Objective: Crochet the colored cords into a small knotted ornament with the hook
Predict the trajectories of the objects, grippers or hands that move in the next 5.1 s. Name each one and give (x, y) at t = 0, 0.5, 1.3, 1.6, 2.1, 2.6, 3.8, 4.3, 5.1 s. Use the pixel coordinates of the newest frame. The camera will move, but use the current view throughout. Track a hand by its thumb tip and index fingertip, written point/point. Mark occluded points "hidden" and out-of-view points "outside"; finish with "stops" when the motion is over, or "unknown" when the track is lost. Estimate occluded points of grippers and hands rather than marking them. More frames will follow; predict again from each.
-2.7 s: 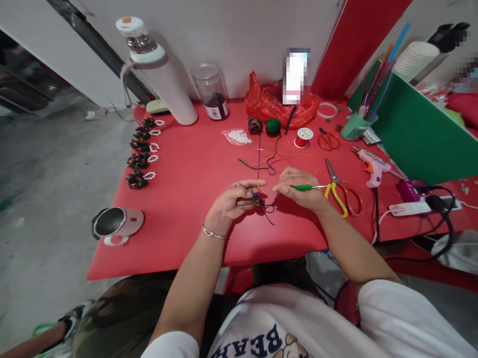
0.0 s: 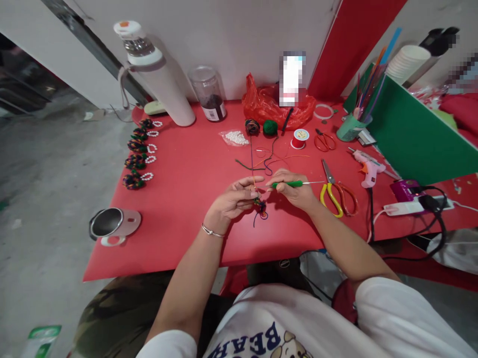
multicolored crocheted cord ornament in progress: (260, 205) (258, 204) (266, 193) (265, 187) stops
left hand: (258, 195)/(262, 180) (258, 195)/(261, 180) (268, 187)/(264, 171) (264, 186)/(260, 170) (267, 189)/(264, 173) (264, 187)/(262, 171) (269, 194)/(264, 170) (266, 192)/(263, 171) (261, 192)/(262, 174)
right hand: (275, 187)/(266, 188) (280, 182)/(267, 188) (269, 187)/(262, 180) (280, 175)/(270, 171) (285, 173)/(271, 172) (281, 176)/(267, 181) (280, 173)/(267, 180) (279, 171)/(269, 179) (286, 165)/(273, 181)

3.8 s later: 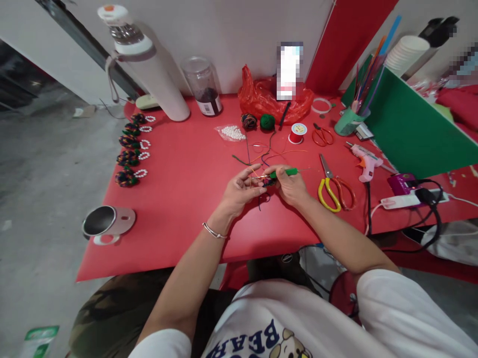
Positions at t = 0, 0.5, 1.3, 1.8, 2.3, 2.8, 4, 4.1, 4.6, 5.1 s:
green-handled crochet hook: (284, 173) (284, 173) (288, 172) (288, 172) (288, 173) (287, 174) (274, 194) (275, 194) (286, 186) (283, 182)
multicolored crocheted cord ornament in progress: (267, 184) (266, 182) (265, 184) (264, 185) (264, 186) (265, 186) (256, 187) (256, 186) (258, 190) (261, 186)
left hand: (267, 189)/(261, 165) (264, 187)/(260, 166) (259, 187)/(260, 169) (259, 185)/(260, 169) (258, 185)/(259, 169) (258, 186)/(259, 169) (255, 178)/(252, 164) (254, 180)/(253, 165) (250, 185)/(253, 170) (261, 185)/(260, 170)
right hand: (278, 168)/(265, 175) (277, 165)/(267, 174) (284, 159)/(271, 176) (280, 162)/(268, 176) (280, 163)/(268, 177) (276, 165)/(267, 178) (260, 187)/(251, 182) (260, 189)/(252, 184) (265, 187)/(260, 187) (263, 180)/(259, 182)

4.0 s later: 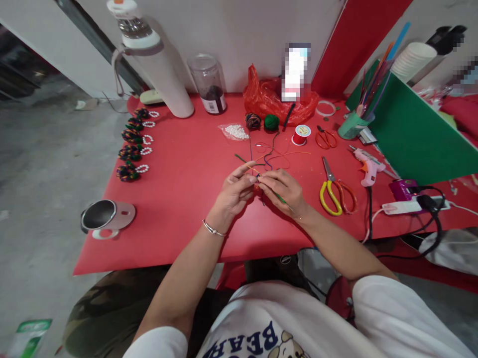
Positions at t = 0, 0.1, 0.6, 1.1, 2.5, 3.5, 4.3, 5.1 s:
green-handled crochet hook: (277, 195) (278, 195) (290, 187) (287, 183) (295, 183) (292, 184) (285, 184) (293, 181)
left hand: (258, 178)/(256, 164) (257, 180)/(257, 165) (253, 185)/(257, 170) (264, 185)/(263, 170) (257, 183)/(258, 172) (256, 187)/(260, 172) (265, 185)/(263, 167) (259, 189)/(263, 171)
right hand: (263, 187)/(255, 182) (263, 189)/(255, 184) (268, 188)/(263, 187) (266, 180)/(263, 182) (274, 183)/(269, 185) (272, 192)/(267, 182) (267, 187)/(261, 182) (274, 186)/(269, 179)

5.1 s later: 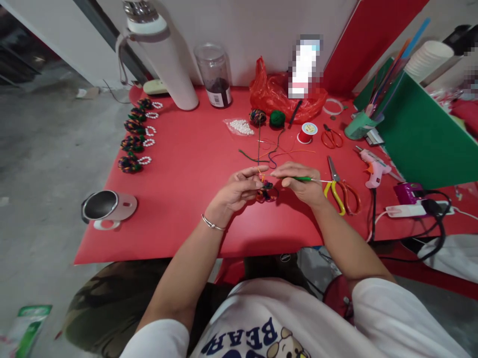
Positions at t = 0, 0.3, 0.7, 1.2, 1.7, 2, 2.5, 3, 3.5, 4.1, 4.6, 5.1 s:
green-handled crochet hook: (299, 179) (303, 180) (289, 180) (283, 178) (273, 169) (280, 174) (294, 177) (291, 186) (293, 174) (295, 177) (297, 178) (299, 178)
multicolored crocheted cord ornament in progress: (266, 190) (264, 193) (268, 191) (263, 189) (259, 184) (272, 182) (273, 186) (270, 179) (269, 182) stops
left hand: (264, 186)/(268, 168) (259, 186)/(266, 171) (271, 182)/(268, 165) (264, 176)/(259, 172) (262, 171)/(253, 172) (265, 176)/(257, 174) (270, 180)/(265, 172) (268, 174)/(259, 156) (269, 182)/(266, 161) (263, 182)/(264, 169) stops
right hand: (280, 183)/(274, 176) (285, 187)/(279, 179) (272, 182)/(265, 179) (265, 184)/(260, 170) (292, 167)/(287, 169) (270, 184)/(274, 178) (276, 169)/(277, 186) (274, 175)/(273, 184) (282, 164)/(276, 177) (280, 169)/(277, 181) stops

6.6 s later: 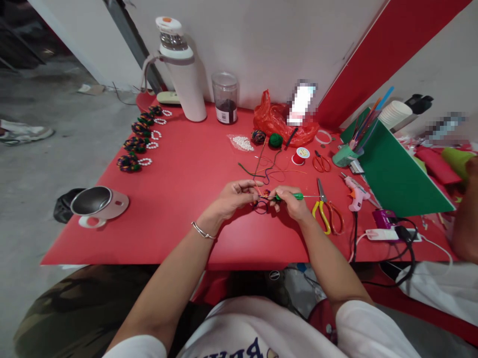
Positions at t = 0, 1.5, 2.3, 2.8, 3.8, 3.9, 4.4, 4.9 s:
green-handled crochet hook: (290, 197) (282, 206) (289, 199) (283, 198) (281, 202) (282, 201) (288, 200) (277, 201)
left hand: (260, 198)/(263, 186) (264, 188)/(257, 171) (257, 195)/(261, 185) (263, 190)/(260, 179) (258, 195)/(260, 183) (258, 196)/(259, 183) (260, 198)/(262, 185) (263, 192)/(264, 178)
right hand: (276, 189)/(269, 199) (268, 194)/(263, 195) (274, 193)/(265, 200) (272, 188)/(265, 196) (268, 204)/(263, 199) (268, 203)/(263, 198) (273, 195)/(266, 201) (266, 202)/(262, 192)

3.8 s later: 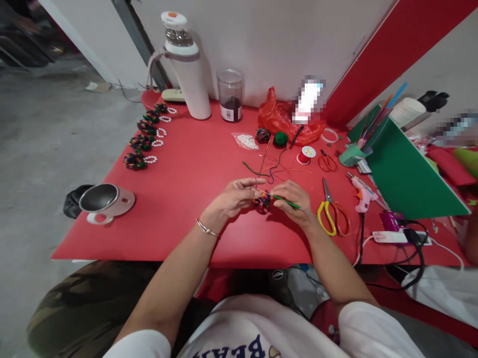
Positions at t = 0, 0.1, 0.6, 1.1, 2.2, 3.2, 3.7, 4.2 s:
green-handled crochet hook: (287, 202) (287, 201) (294, 200) (283, 201) (286, 204) (281, 199) (291, 200) (300, 200)
left hand: (263, 195)/(265, 183) (263, 195)/(264, 183) (265, 197)/(267, 184) (268, 192)/(269, 177) (259, 198)/(265, 185) (271, 190)/(265, 170) (263, 202)/(269, 188) unknown
right hand: (273, 204)/(268, 198) (273, 203)/(268, 198) (279, 194)/(271, 201) (271, 202)/(267, 192) (271, 205)/(267, 198) (269, 198)/(268, 187) (276, 206)/(270, 198) (283, 195)/(278, 203)

